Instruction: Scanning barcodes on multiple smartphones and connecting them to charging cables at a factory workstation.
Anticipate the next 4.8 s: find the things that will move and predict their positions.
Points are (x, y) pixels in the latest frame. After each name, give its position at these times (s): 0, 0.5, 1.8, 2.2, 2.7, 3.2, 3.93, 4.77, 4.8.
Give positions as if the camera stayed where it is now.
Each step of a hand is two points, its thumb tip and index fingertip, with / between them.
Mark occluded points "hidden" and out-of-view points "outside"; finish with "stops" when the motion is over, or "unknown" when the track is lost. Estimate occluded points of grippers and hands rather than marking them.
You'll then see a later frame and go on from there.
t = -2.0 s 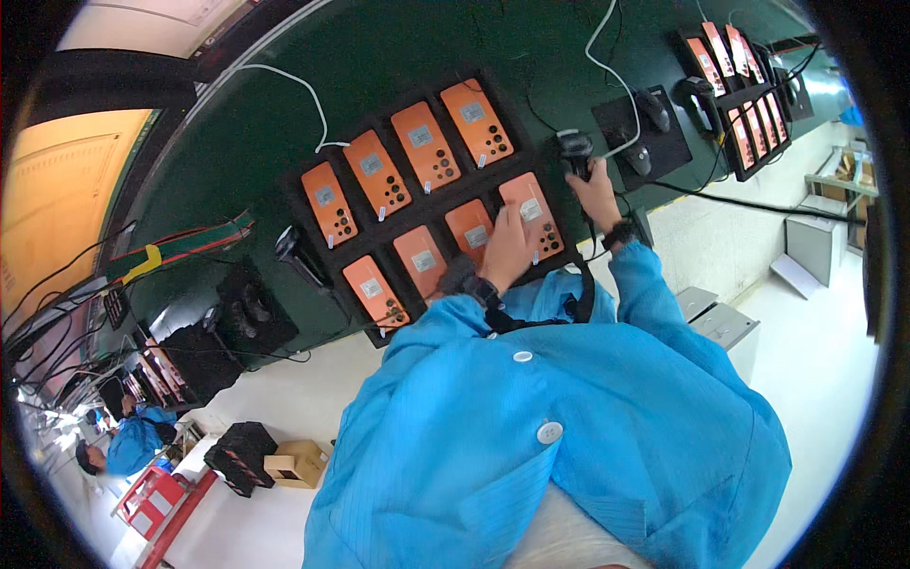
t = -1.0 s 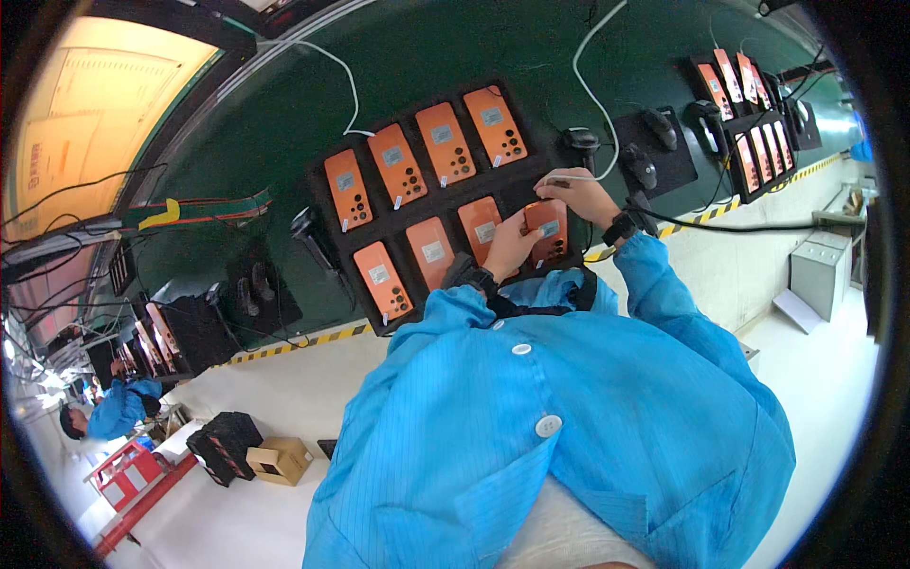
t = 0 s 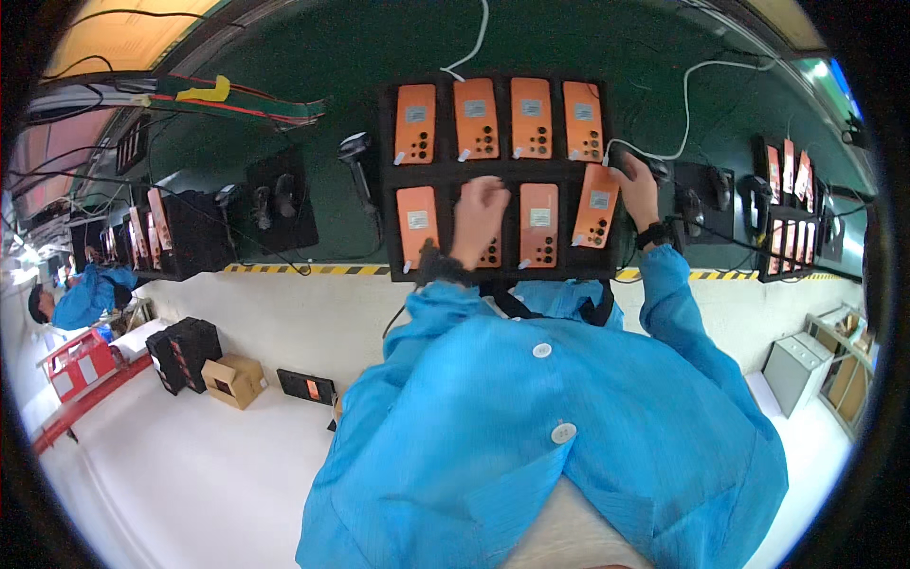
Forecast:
orange smartphone: (488, 248) (488, 248) (488, 248) (488, 248) (488, 248) (488, 248) (488, 248) (480, 226) (485, 226)
black barcode scanner with white label: (357, 161) (362, 157) (394, 251) (397, 243) (394, 228) (345, 185) stops
white charging cable: (482, 28) (482, 28) (444, 113) (451, 108) (467, 107) (493, 86) (445, 97) (424, 28) (424, 28)
left hand: (501, 197)/(491, 182) (379, 176)/(360, 176) (399, 278)/(402, 265) (406, 265)/(406, 268) (396, 251)/(393, 245) (392, 204)/(376, 185) (419, 229)/(420, 219) (415, 231)/(387, 208) (419, 238)/(390, 216)
right hand: (613, 170)/(620, 160) (519, 257)/(505, 263) (435, 220)/(439, 196) (436, 213)/(441, 193) (435, 218)/(444, 195) (442, 229)/(453, 216) (416, 213)/(417, 209) (595, 224)/(616, 220) (606, 230)/(629, 228)

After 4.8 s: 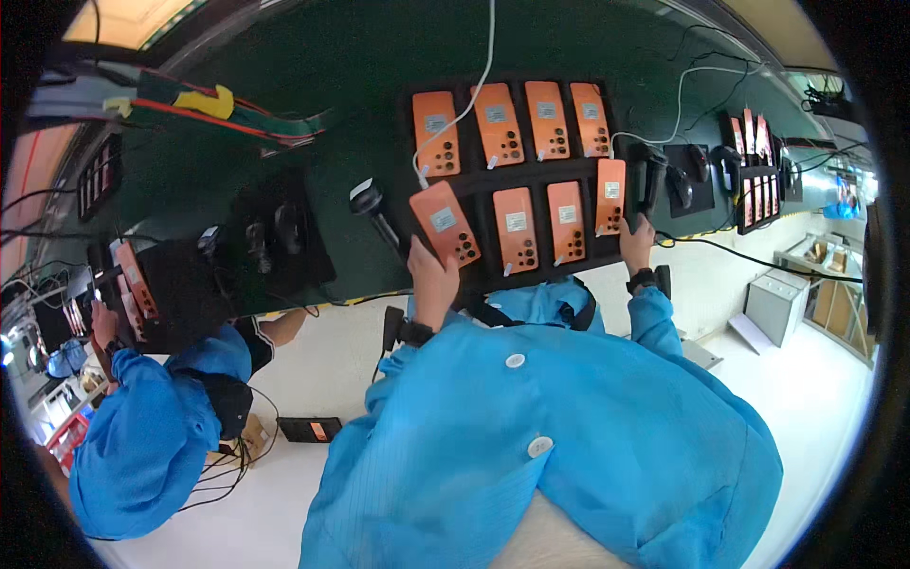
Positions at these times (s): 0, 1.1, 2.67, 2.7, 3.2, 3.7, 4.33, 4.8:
orange smartphone: (610, 196) (600, 129) (602, 139) stops
orange smartphone: (445, 225) (418, 141) (423, 153) stops
orange smartphone: (516, 229) (497, 148) (481, 162) stops
orange smartphone: (566, 220) (555, 145) (545, 157) stops
black foam phone tray: (542, 229) (522, 154) (551, 159) stops
white charging cable: hidden hidden (800, 135) (800, 135) (800, 135) (797, 134) (803, 154) (810, 171)
left hand: (448, 251)/(412, 232) (407, 166)/(381, 168) (698, 243)/(695, 241) (704, 241)/(701, 240) (727, 230)/(725, 229) (750, 228)/(749, 226) (763, 183)/(763, 166) (764, 191)/(760, 162)
right hand: (614, 216)/(631, 211) (614, 157)/(621, 155) (713, 243)/(702, 242) (717, 241)/(706, 241) (749, 121)/(749, 118) (742, 106)/(737, 104) (776, 149)/(774, 148) (762, 150)/(757, 150)

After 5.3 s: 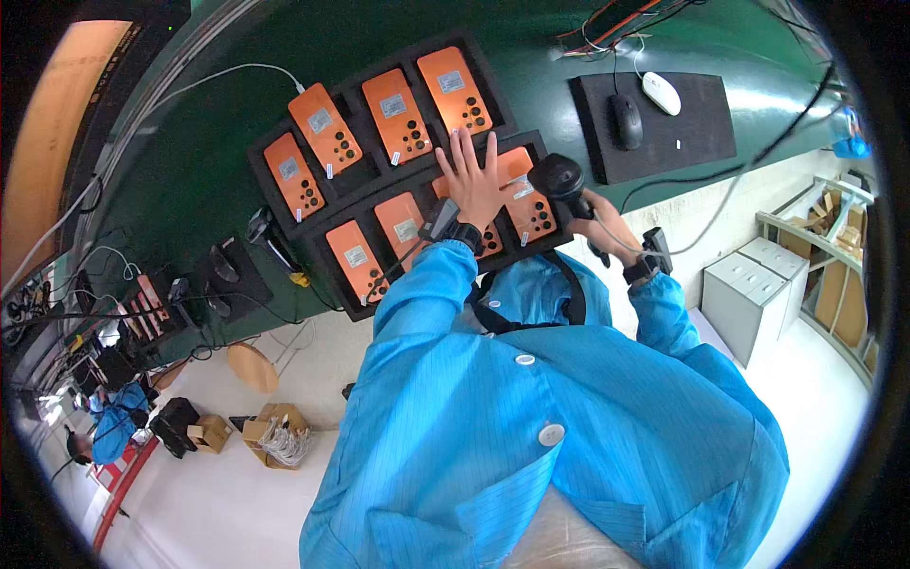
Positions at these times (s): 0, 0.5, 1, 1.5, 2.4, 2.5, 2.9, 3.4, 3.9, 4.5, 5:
orange smartphone: (324, 128) (324, 128) (324, 128) (324, 128) (324, 128) (324, 128) (324, 128) (324, 128) (347, 117) (336, 150) (336, 150)
orange smartphone: (525, 195) (525, 195) (525, 195) (524, 187) (544, 204) (543, 202) (550, 195) (524, 178) (520, 177) stops
black barcode scanner: (563, 186) (558, 211) (561, 206) (577, 114) (572, 122) stops
black barcode scanner with yellow tape: (270, 238) (270, 238) (270, 238) (270, 238) (270, 238) (270, 238) (270, 238) (270, 238) (270, 238) (271, 228) (328, 289)
white charging cable: (718, 213) (634, 149) (657, 150) (696, 69) (708, 136) (703, 149) (724, 102) (694, 107) hidden hidden (529, 75)
white charging cable: (220, 74) (220, 74) (220, 74) (220, 74) (220, 74) (220, 74) (220, 74) (220, 74) (239, 53) (269, 112) (255, 217)
left hand: (526, 185)/(491, 134) (526, 181)/(496, 134) (525, 179)/(494, 130) (537, 204)/(512, 184) (541, 191)/(537, 177) (540, 190)/(537, 176) (545, 189)/(540, 182) (515, 151)/(492, 138) (354, 301)/(359, 298) (290, 237)/(284, 240) (355, 297)/(353, 290)
right hand: (573, 224)/(569, 192) (568, 250)/(561, 223) (569, 243)/(562, 220) (577, 128)/(590, 120) (551, 171)/(547, 165) (551, 168)/(548, 164) (551, 172)/(549, 171) (530, 133)/(526, 125) (325, 71)/(345, 52) (358, 148)/(365, 130) (378, 233)/(372, 202)

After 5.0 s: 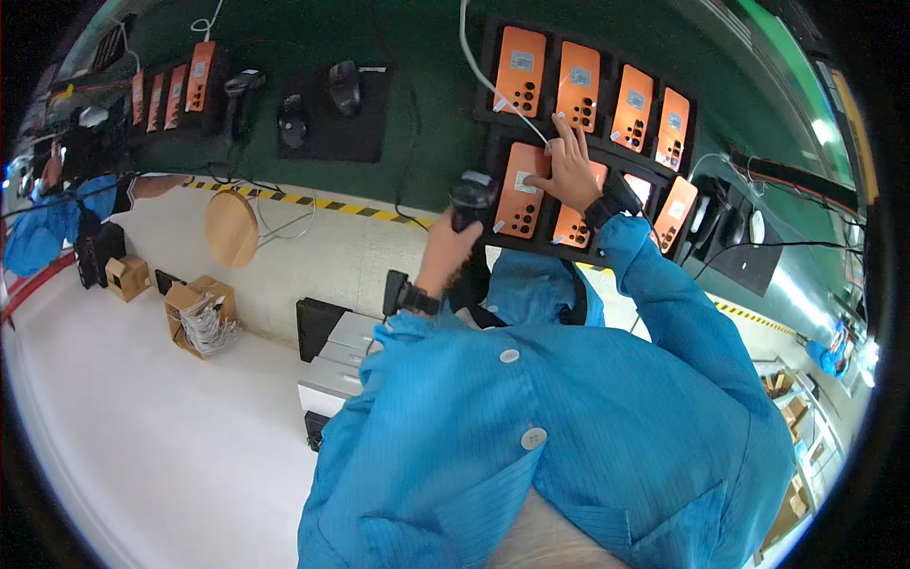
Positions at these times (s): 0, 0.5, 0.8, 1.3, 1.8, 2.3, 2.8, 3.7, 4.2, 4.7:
orange smartphone: (674, 215) (674, 215) (674, 215) (674, 215) (674, 215) (674, 215) (674, 215) (674, 215) (689, 231) (683, 115)
orange smartphone: (522, 189) (522, 189) (522, 189) (522, 189) (522, 189) (527, 190) (528, 209) (508, 186) (511, 197) (515, 71)
orange smartphone: (576, 220) (576, 220) (576, 220) (576, 220) (576, 220) (576, 220) (576, 220) (576, 220) (582, 214) (582, 92)
orange smartphone: (633, 196) (633, 196) (633, 196) (633, 196) (633, 196) (633, 196) (633, 196) (633, 196) (641, 230) (639, 111)
black foam phone tray: (597, 213) (597, 213) (597, 213) (597, 213) (597, 213) (597, 213) (597, 213) (597, 213) (606, 225) (606, 103)
black barcode scanner with yellow tape: (471, 199) (514, 215) (519, 215) (517, 213) (460, 146) (450, 136) stops
white charging cable: (481, 77) outside outside (499, 69) outside (582, 2) (555, 46) outside stops
left hand: (481, 223)/(470, 216) (526, 237)/(507, 224) (527, 231)/(511, 218) (524, 231)/(505, 217) (487, 185)/(474, 160) (540, 178)/(518, 161) (524, 198)/(527, 185) (498, 199)/(466, 172) (500, 188)/(468, 175) (498, 72)/(472, 60)
right hand: (533, 182)/(553, 154) (525, 175)/(544, 159) (542, 153)/(546, 141) (527, 182)/(551, 160) (550, 188)/(552, 193) (568, 180)/(567, 181) (554, 169)/(547, 165) (669, 230)/(684, 230) (687, 247)/(680, 246) (681, 143)/(688, 143)

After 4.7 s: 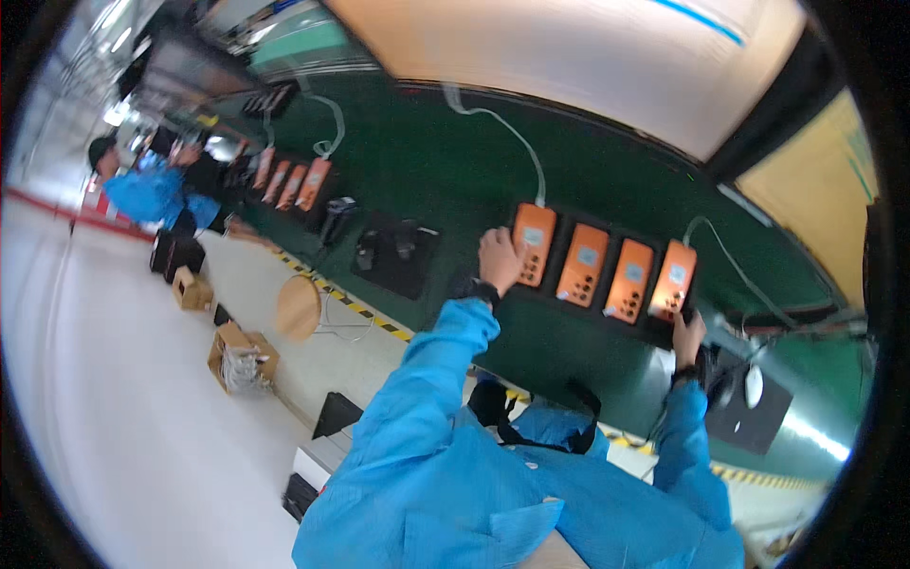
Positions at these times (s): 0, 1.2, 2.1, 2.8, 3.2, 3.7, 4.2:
orange smartphone: (313, 184) (313, 184) (290, 173) (253, 164) stops
black barcode scanner: (337, 218) (337, 218) (337, 218) (354, 208) (356, 228) (314, 191) (310, 197)
white charging cable: (338, 117) (338, 117) (340, 128) (379, 159) (379, 173) (328, 139) (327, 142)
left hand: (518, 244)/(502, 232) (303, 315)/(309, 314) (289, 186)/(293, 183) (319, 188)/(323, 157) (321, 194)/(325, 163) (328, 182)/(332, 152) (327, 188)/(329, 161)
right hand: (680, 309)/(689, 307) (307, 316)/(313, 312) (345, 162)/(353, 168) (368, 215)/(376, 215) (360, 242)/(373, 243) (315, 208)/(332, 200) (311, 212)/(323, 207)

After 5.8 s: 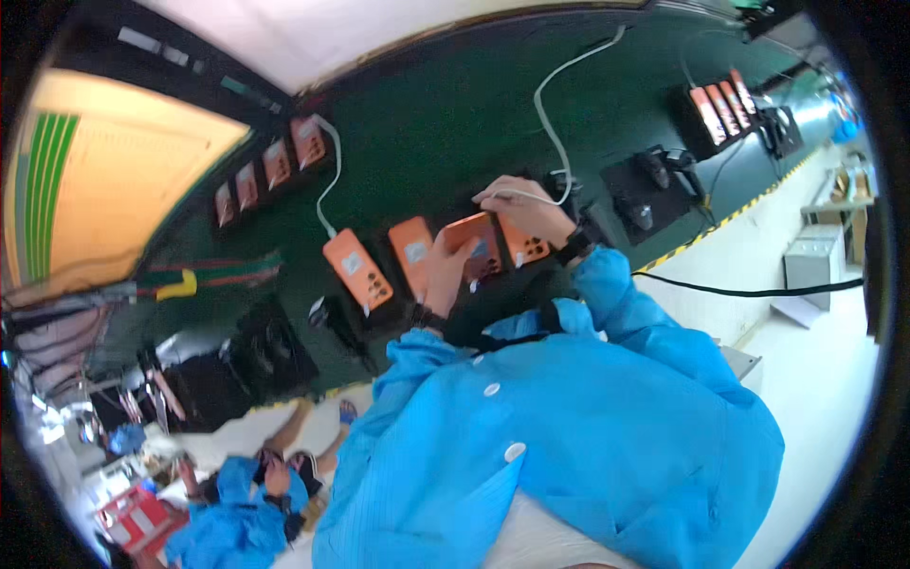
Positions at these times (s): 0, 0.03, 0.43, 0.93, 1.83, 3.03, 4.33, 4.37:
orange smartphone: (357, 270) (357, 270) (357, 270) (357, 270) (359, 288) (357, 303) stops
orange smartphone: (473, 246) (472, 248) (475, 252) (461, 225) stops
black barcode scanner with white label: (328, 321) (328, 321) (328, 321) (328, 321) (329, 319) (412, 283) (337, 300) (338, 296)
white charging cable: (542, 111) (539, 108) (530, 116) (517, 103) (517, 120) stops
white charging cable: (337, 171) (337, 171) (337, 171) (337, 171) (367, 164) (384, 157) (403, 163) (408, 157)
left hand: (472, 241)/(466, 228) (472, 241)/(466, 229) (476, 242)/(473, 233) (421, 269)/(412, 260) (346, 323)/(345, 323) (427, 289)/(427, 300) (353, 297)/(343, 305) (357, 296)/(345, 303)
right hand: (490, 203)/(483, 198) (485, 206)/(478, 202) (468, 221)/(469, 221) (461, 192)/(463, 178) (356, 225)/(359, 221) (427, 246)/(423, 219) (438, 242)/(433, 217) (438, 238)/(433, 216)

